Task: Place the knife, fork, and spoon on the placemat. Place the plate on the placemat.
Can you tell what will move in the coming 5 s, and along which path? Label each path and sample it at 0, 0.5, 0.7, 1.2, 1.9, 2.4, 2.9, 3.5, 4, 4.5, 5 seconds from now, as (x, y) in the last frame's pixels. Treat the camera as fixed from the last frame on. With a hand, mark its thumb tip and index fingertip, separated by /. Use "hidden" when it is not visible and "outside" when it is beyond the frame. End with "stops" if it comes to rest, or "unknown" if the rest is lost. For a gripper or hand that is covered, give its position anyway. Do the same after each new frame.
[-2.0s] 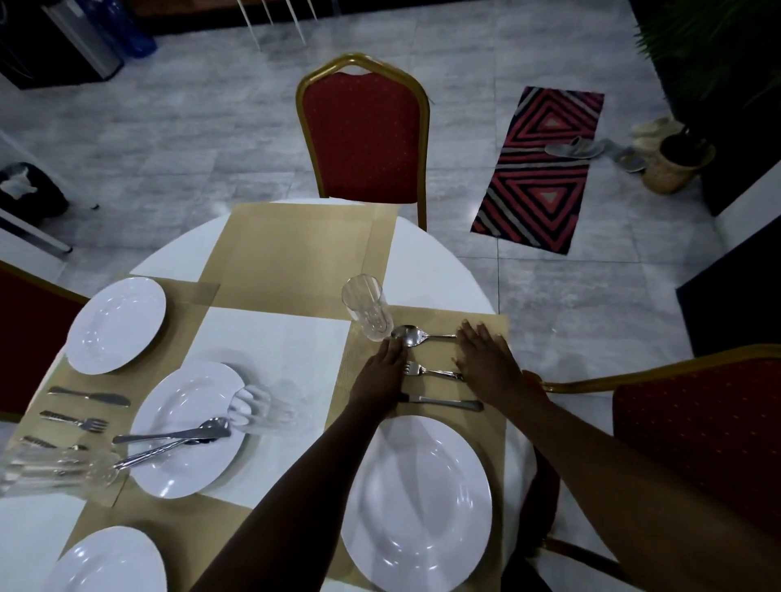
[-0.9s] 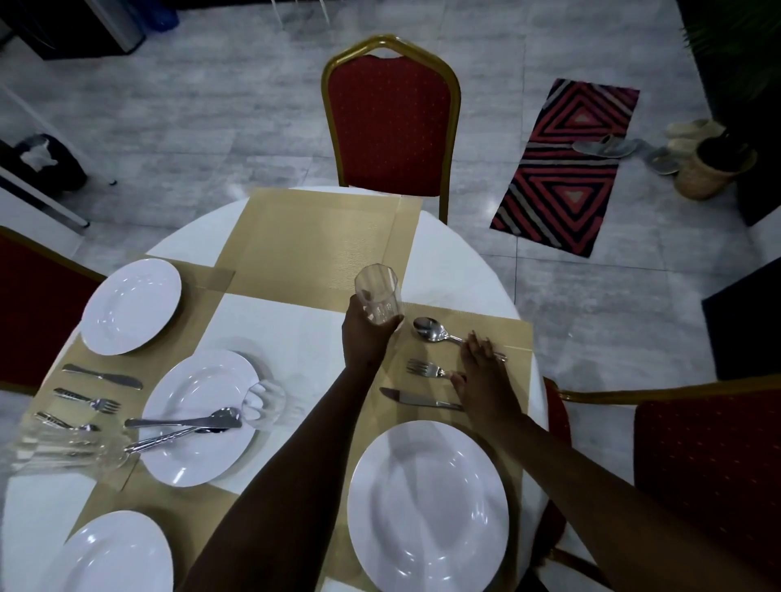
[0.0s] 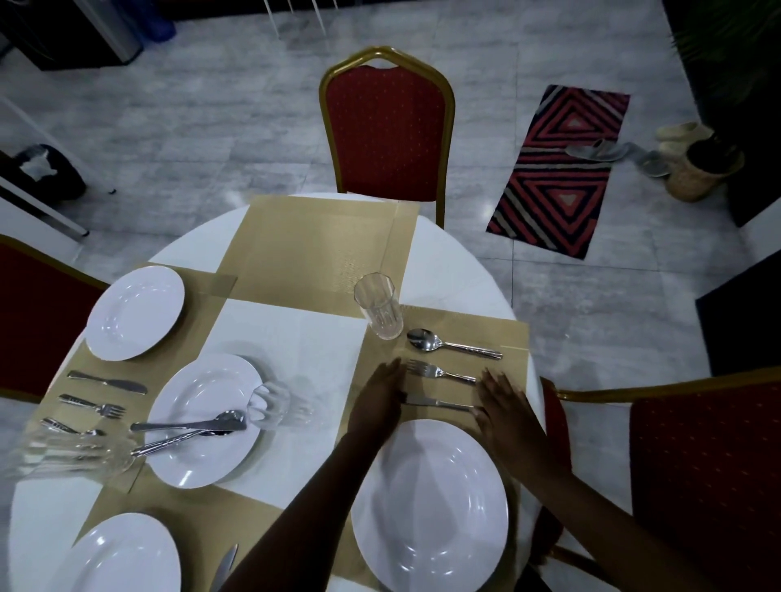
left hand: (392, 395)/(404, 363) (374, 399)/(387, 372) (372, 410)/(387, 382) (373, 408)/(387, 381) (421, 476)/(402, 451) outside outside outside outside (655, 95)/(618, 87) (528, 120)/(494, 121)
right hand: (473, 405)/(478, 384) (492, 419)/(488, 403) (497, 430)/(490, 423) (501, 433)/(491, 418) (488, 443)/(486, 409) outside outside outside outside (740, 27)/outside (540, 47)/(502, 26)

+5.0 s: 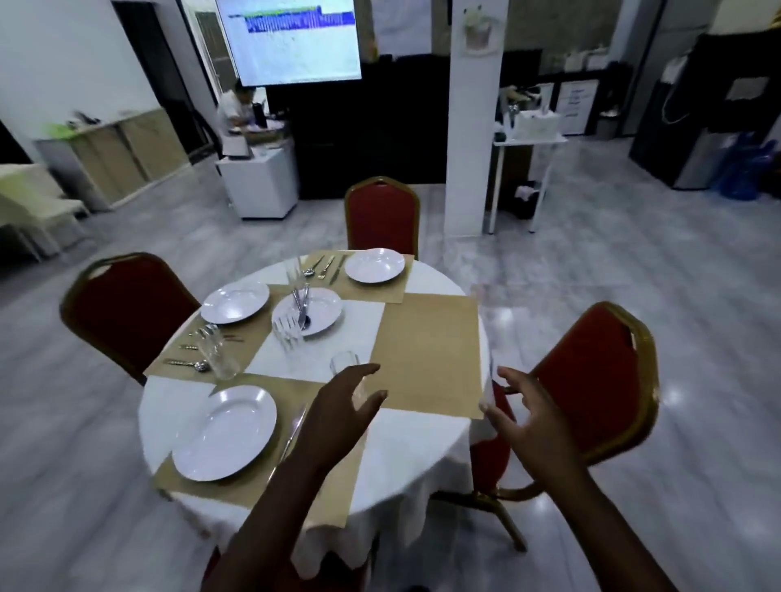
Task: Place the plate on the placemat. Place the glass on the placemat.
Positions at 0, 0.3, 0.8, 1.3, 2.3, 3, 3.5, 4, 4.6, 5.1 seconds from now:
white plate: (306, 311) (306, 311) (306, 311) (306, 311) (313, 304) (401, 307) (430, 353) (429, 360) stops
silver table knife: (305, 305) (305, 305) (305, 305) (305, 305) (307, 292) (396, 291) (433, 334) (431, 338) (430, 322) (430, 322)
silver fork: (299, 305) (299, 305) (299, 305) (299, 305) (303, 295) (391, 295) (423, 336) stops
silver spoon: (300, 310) (300, 310) (300, 310) (300, 310) (305, 303) (393, 306) (423, 350) (422, 358) (423, 365) (423, 365)
left hand: (384, 391)/(379, 365) (358, 327)/(352, 309) (333, 284)/(326, 272) (294, 276)/(285, 272) (282, 311)/(280, 310) (364, 309)/(363, 306) (392, 350)/(390, 345) (391, 356)/(388, 352) (311, 352)/(296, 360) (305, 337)/(279, 331)
right hand: (480, 403)/(494, 365) (429, 330)/(440, 302) (382, 267)/(387, 251) (336, 266)/(338, 257) (349, 294)/(343, 294) (436, 303)/(435, 300) (467, 353)/(468, 351) (466, 355)/(469, 350) (384, 339)/(382, 329) (371, 344)/(369, 332)

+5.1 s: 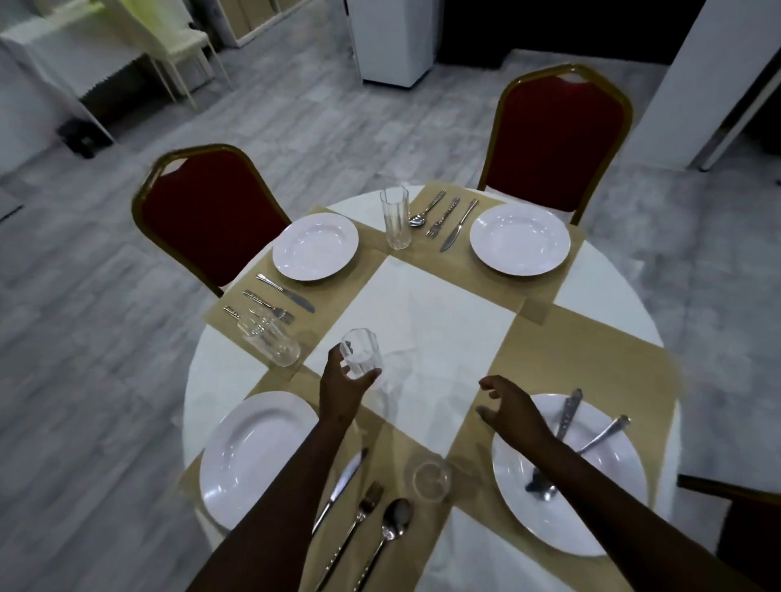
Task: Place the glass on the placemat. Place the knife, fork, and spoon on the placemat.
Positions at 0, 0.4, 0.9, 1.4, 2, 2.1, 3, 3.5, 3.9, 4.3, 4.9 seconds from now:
clear drinking glass: (360, 354) (490, 300) (559, 301) stops
silver table knife: (592, 443) (592, 443) (592, 443) (602, 461) (592, 454) (591, 457) (657, 380) (665, 351) (696, 330) (683, 338) (674, 326)
silver fork: (560, 433) (560, 433) (560, 433) (560, 433) (574, 456) (573, 458) (619, 394) (619, 381) (604, 360) (602, 361) (616, 359)
silver spoon: (550, 461) (550, 461) (550, 461) (550, 461) (562, 458) (562, 461) (594, 391) (600, 380) (625, 359) (615, 367) (608, 350)
left hand: (382, 373)/(350, 347) (522, 323)/(494, 291) (590, 317)/(556, 282) (567, 365)/(541, 342) (572, 496)/(548, 465) (570, 487)/(548, 463) (580, 365)/(587, 371) (578, 366)/(591, 364) (559, 346)/(562, 346) (565, 349)/(560, 347) (581, 352)/(581, 357)
right hand: (478, 412)/(480, 386) (534, 397)/(538, 372) (601, 409)/(605, 385) (601, 430)/(588, 400) (612, 452)/(607, 441) (612, 450)/(610, 445) (654, 424)/(659, 426) (655, 397)/(658, 406) (682, 376)/(679, 381) (670, 385)/(667, 388) (660, 369)/(660, 379)

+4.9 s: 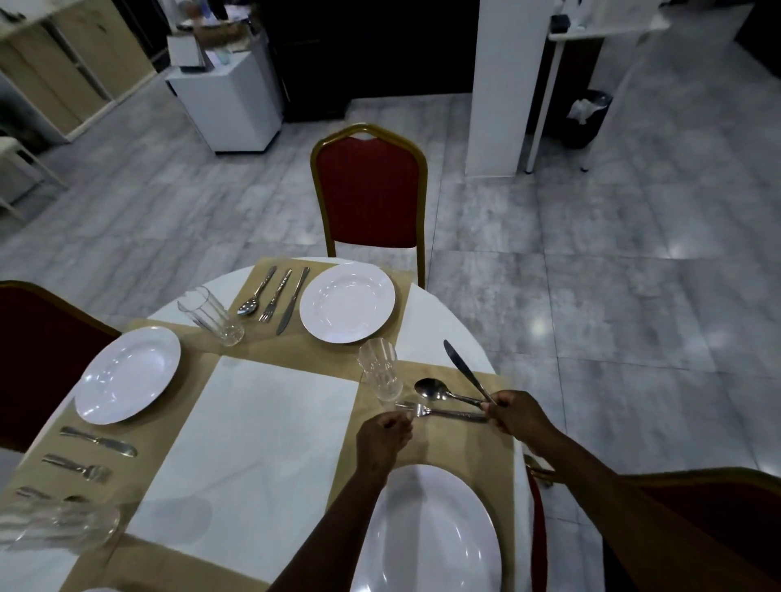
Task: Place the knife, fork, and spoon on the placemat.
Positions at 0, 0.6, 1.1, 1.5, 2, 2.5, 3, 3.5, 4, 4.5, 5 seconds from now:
silver table knife: (467, 372) (462, 379) (494, 365) (489, 384) (433, 437) (427, 452) (437, 454) stops
left hand: (409, 417)/(412, 421) (412, 408)/(413, 410) (415, 396)/(421, 393) (414, 398)/(418, 398) (391, 419)/(394, 418) (388, 446)/(389, 446) (383, 424)/(388, 414) (403, 440)/(401, 419) (406, 430)/(415, 398) (393, 420)/(387, 407) (397, 386)/(371, 369)
right hand: (484, 407)/(487, 417) (479, 411)/(480, 418) (511, 395)/(508, 395) (510, 418)/(504, 414) (468, 460)/(464, 450) (469, 465)/(461, 463) (475, 448)/(474, 421) (471, 453)/(478, 440) (463, 427)/(475, 395) stops

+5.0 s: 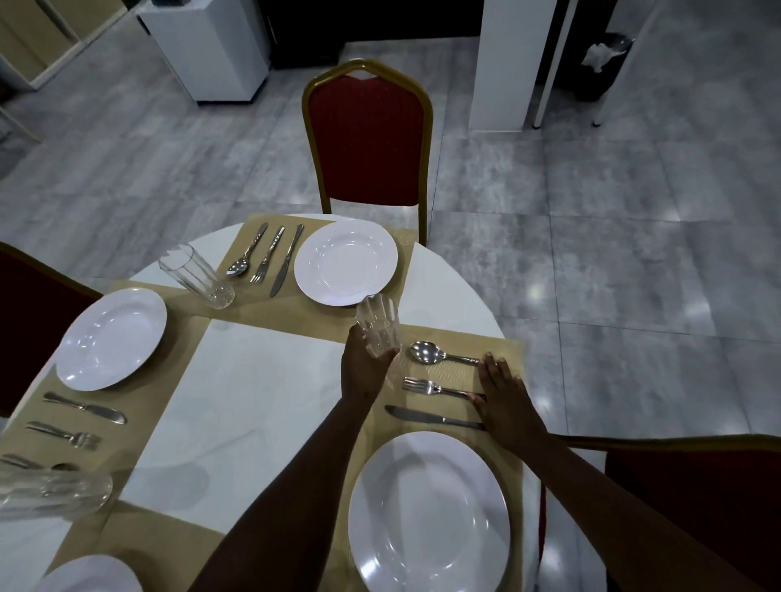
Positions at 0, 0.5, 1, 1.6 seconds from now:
left hand: (402, 350)/(373, 333) (383, 381)/(378, 365) (399, 397)/(404, 364) (411, 399)/(418, 359)
right hand: (472, 397)/(482, 365) (485, 412)/(490, 385) (487, 418)/(494, 400) (478, 400)/(487, 365)

